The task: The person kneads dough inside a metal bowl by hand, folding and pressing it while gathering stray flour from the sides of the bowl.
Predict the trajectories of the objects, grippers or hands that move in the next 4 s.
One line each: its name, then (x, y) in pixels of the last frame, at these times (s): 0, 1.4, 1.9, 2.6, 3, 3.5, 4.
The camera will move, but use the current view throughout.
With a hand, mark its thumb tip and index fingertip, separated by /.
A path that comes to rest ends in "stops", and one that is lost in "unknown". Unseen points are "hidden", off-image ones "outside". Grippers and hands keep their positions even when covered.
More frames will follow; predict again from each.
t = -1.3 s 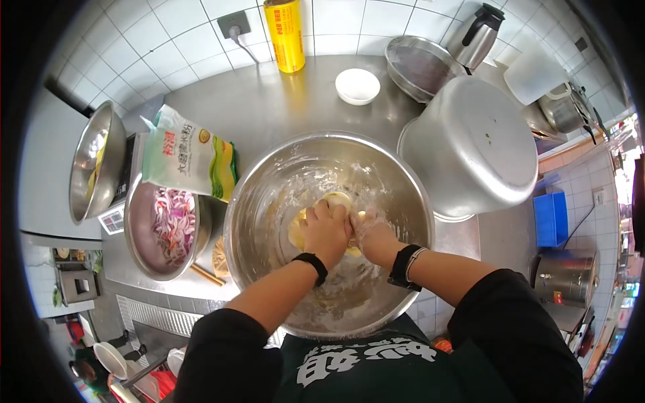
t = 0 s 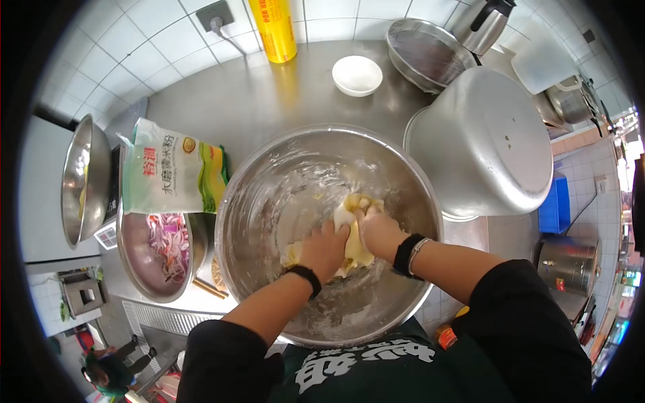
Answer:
yellow dough: (345, 236) (347, 249) (354, 251) (335, 250) (344, 257) (330, 196) (336, 200)
left hand: (340, 247)/(341, 234) (335, 242)/(312, 220) (344, 260)/(333, 222) (326, 253)/(306, 222) (339, 257)/(326, 234) (321, 215)/(304, 194) (320, 191)/(297, 176)
right hand: (357, 225)/(362, 216) (367, 234)/(370, 217) (372, 258)/(376, 229) (355, 242)/(359, 223) (358, 246)/(349, 232) (349, 213)/(356, 194) (355, 170)/(355, 168)

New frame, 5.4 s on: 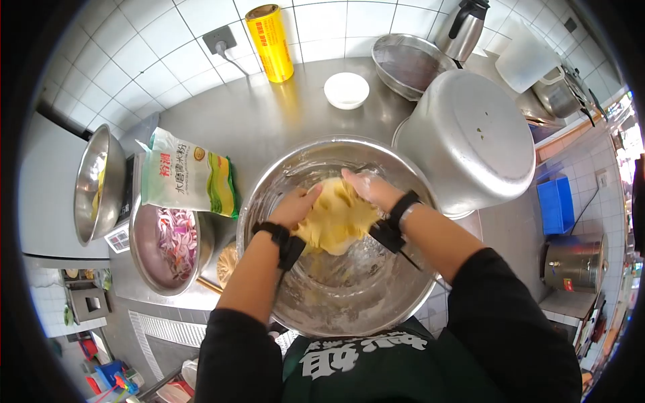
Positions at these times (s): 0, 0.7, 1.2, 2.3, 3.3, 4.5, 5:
yellow dough: (336, 216) (347, 225) hidden (349, 233) (351, 261) stops
left hand: (324, 189)/(314, 196) (368, 246)/(371, 215) unknown
right hand: (344, 177)/(350, 188) (352, 216)/(354, 207) unknown

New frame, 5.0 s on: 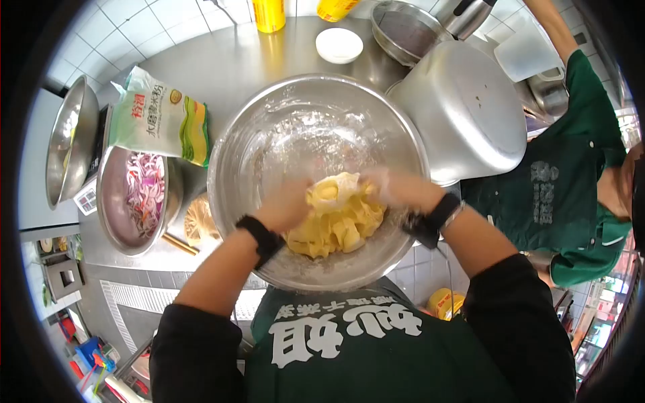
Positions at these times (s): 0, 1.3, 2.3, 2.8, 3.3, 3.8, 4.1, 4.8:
yellow dough: (335, 216) (334, 227) (302, 212) (319, 188) (315, 211) (313, 212) (318, 176) (314, 157)
left hand: (318, 215)/(312, 200) (331, 192)/(305, 194) (298, 209)/(292, 179) (299, 193)/(309, 169) (312, 243)/(317, 198) (304, 208)/(310, 188) (305, 185)/(307, 155) (299, 165)/(309, 135)
right hand: (363, 200)/(363, 190) (345, 204)/(363, 207) (310, 228)/(305, 198) (335, 224)/(326, 198) (336, 236)/(329, 207) (335, 222)/(317, 193) (343, 190)/(329, 165) (337, 158)/(338, 137)

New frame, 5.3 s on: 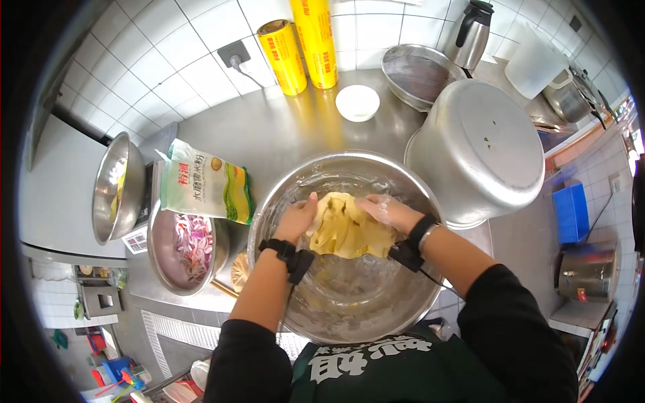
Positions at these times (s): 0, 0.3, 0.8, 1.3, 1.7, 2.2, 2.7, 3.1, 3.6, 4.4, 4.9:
yellow dough: (346, 227) (362, 255) (366, 250) (362, 231) (357, 239) (333, 243) (339, 240) (340, 231) (339, 217) (342, 227) (349, 268)
left hand: (314, 196)/(314, 210) (358, 276)/(351, 257) (365, 260)/(357, 243) (355, 270)/(350, 245) (352, 280)/(347, 258) (338, 262)/(310, 231) (341, 250)/(328, 227) (343, 254)/(336, 229) (347, 241)/(343, 236) (320, 208)/(315, 213) (344, 293)/(329, 273)
right hand: (357, 204)/(362, 210) (382, 270)/(385, 254) (382, 251)/(378, 230) (382, 243)/(378, 230) (384, 234)/(391, 222) (357, 253)/(354, 232) (358, 252)/(359, 246) (368, 251)/(365, 242) (364, 228)/(365, 201) (346, 203)/(362, 204) (361, 282)/(353, 267)

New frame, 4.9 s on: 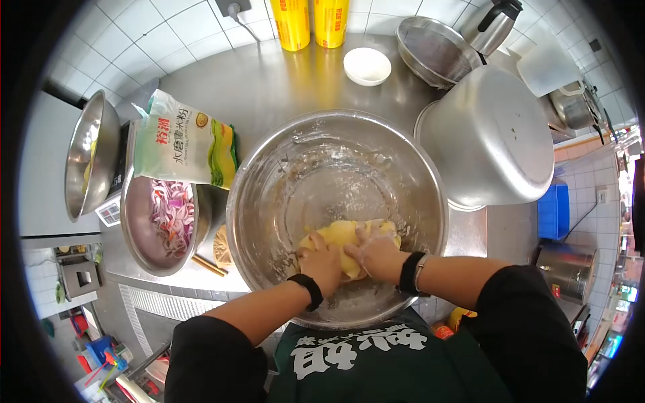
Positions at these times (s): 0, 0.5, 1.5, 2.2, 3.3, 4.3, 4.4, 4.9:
yellow dough: (348, 245) (340, 239) (326, 231) (351, 229) (347, 254) (340, 258) (340, 260) (347, 267)
left hand: (341, 272)/(325, 249) (330, 256)/(326, 235) (318, 237)/(316, 207) (358, 245)/(363, 234) (341, 278)/(328, 255) (352, 217)/(330, 221) (353, 220)/(333, 225) (355, 229)/(344, 230)
right hand: (361, 260)/(352, 244) (361, 251)/(349, 233) (346, 220)/(341, 206) (380, 222)/(379, 212) (372, 276)/(373, 248) (348, 253)/(356, 245) (346, 251)/(350, 243) (352, 280)/(349, 256)

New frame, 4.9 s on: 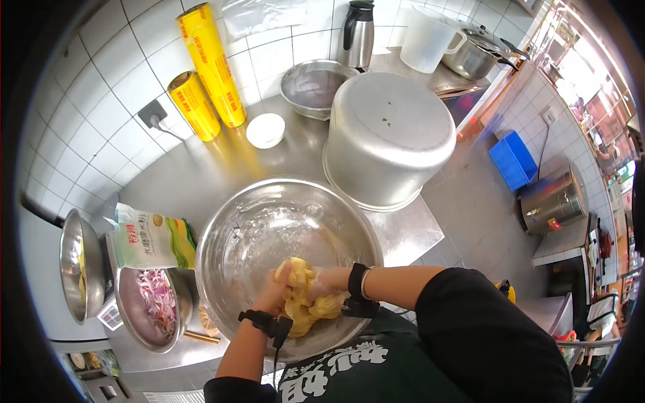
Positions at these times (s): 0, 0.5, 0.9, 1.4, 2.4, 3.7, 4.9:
yellow dough: (301, 297) (270, 283) (265, 277) (256, 252) (275, 274) (235, 255) (266, 302)
large steel mixing bowl: (289, 269) (289, 269) (289, 269) (289, 269) (289, 269) (271, 266) (279, 276)
left hand: (291, 263)/(290, 269) (268, 308)/(260, 265) (265, 283)/(253, 260) (253, 277)/(242, 245) (266, 263)/(253, 260) (199, 284)/(182, 269) (210, 301)/(189, 282)
right hand: (307, 305)/(303, 288) (296, 295)/(284, 277) (287, 287)/(279, 275) (292, 271)/(282, 258) (294, 275)/(276, 253) (251, 265)/(232, 231) (271, 316)/(262, 312)

